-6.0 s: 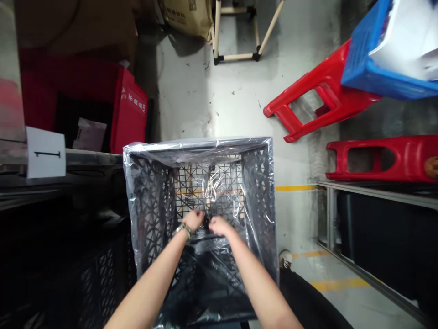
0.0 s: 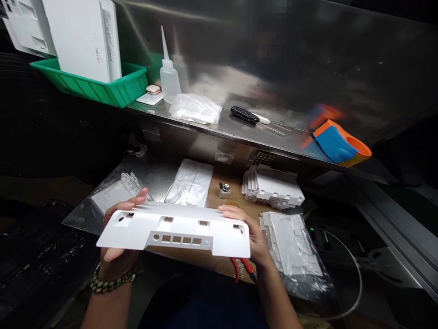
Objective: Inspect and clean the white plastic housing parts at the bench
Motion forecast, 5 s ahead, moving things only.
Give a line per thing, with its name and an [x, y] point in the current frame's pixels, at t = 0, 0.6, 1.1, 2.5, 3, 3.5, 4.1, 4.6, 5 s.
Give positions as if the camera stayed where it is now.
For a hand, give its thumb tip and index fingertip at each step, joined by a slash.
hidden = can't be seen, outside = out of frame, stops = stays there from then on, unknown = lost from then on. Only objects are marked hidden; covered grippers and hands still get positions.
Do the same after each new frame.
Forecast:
white plastic housing cover: [174, 230] [216, 235] [218, 243] [165, 241] [171, 238] [174, 240] [176, 235] [181, 232] [181, 242]
small white wipe: hidden hidden hidden [233, 216] [225, 218] [219, 224] [225, 223] [246, 208] [242, 211]
left hand: [107, 254]/[131, 207] [170, 255]/[171, 213] [163, 291]/[166, 228] [118, 249]/[128, 236] [126, 253]/[138, 228] [132, 249]/[144, 223] [131, 242]/[146, 223] [57, 275]/[138, 212] [57, 283]/[140, 215]
right hand: [231, 226]/[224, 215] [251, 231]/[245, 218] [247, 233]/[241, 219] [229, 215]/[227, 210] [220, 216]/[219, 210] [213, 223]/[213, 216] [219, 219]/[221, 213] [246, 203]/[245, 200] [242, 207]/[239, 203]

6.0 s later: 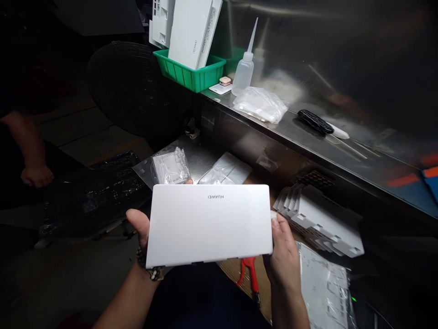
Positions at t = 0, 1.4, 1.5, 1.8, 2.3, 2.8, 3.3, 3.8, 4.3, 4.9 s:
white plastic housing cover: [211, 224] [240, 225] [228, 233] [204, 210] [195, 197] [197, 198] [200, 202] [192, 198] [196, 202] [210, 229]
small white wipe: [274, 217] [300, 234] [291, 236] [273, 211] [257, 195] [177, 234] [188, 237] [265, 219] [253, 224] [274, 199]
left hand: [134, 209]/[189, 184] [140, 210]/[183, 185] [180, 205]/[201, 201] [178, 204]/[188, 197] [168, 190]/[186, 182] [184, 187]/[200, 182] [188, 190]/[201, 182] [157, 189]/[178, 178] [157, 186]/[179, 173] [179, 208]/[204, 199]
right hand: [272, 219]/[266, 212] [310, 230]/[293, 220] [298, 233]/[283, 223] [274, 209]/[272, 206] [258, 193]/[258, 194] [187, 240]/[177, 232] [195, 241]/[186, 236] [267, 224]/[266, 218] [258, 233]/[254, 224] [275, 203]/[273, 196]

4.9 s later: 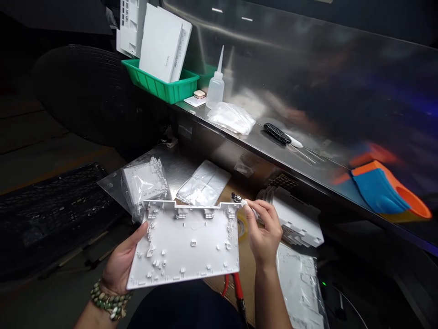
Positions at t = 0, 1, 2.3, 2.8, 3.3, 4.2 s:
white plastic housing cover: [188, 242] [189, 236] hidden hidden [103, 279] [189, 267]
red air blow gun: [235, 285] [235, 285] [159, 309] outside outside [219, 265]
small white wipe: [246, 205] [209, 209] [237, 229] stops
left hand: [154, 225]/[180, 212] [186, 225]/[192, 208] unknown
right hand: [248, 208]/[246, 202] [210, 215]/[207, 207] [158, 316]/[162, 314] outside outside [218, 264]/[209, 258]

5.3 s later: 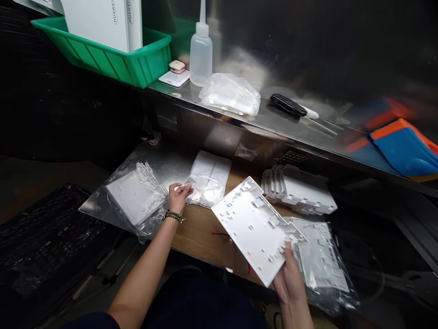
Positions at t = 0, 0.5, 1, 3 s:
white plastic housing cover: [257, 228] [239, 229] [220, 231] [199, 225]
clear plastic bag: [200, 187] [216, 194] [223, 198] [202, 241]
left hand: [188, 183]/[183, 183] [221, 203]/[218, 204] [216, 195]/[218, 189] [178, 222]/[189, 205]

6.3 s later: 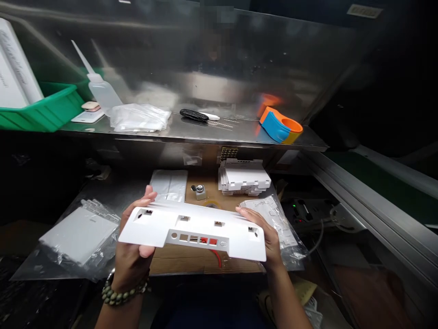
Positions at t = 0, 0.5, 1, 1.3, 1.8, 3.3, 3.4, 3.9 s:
white plastic housing cover: [193, 231] [209, 226] [206, 232] [203, 218] [194, 221] [207, 219] [206, 220] [152, 245]
left hand: [154, 247]/[149, 201] [169, 255]/[156, 205] [150, 209]/[186, 204] [130, 230]/[165, 220] [104, 233]/[159, 221] [161, 230]/[168, 229] [159, 234]/[167, 233] [115, 257]/[128, 239]
right hand: [247, 228]/[242, 212] [240, 224]/[240, 207] [252, 231]/[246, 219] [255, 215]/[253, 205] [254, 225]/[243, 212] [239, 225]/[237, 215] [238, 225]/[236, 216] [214, 220]/[208, 214]

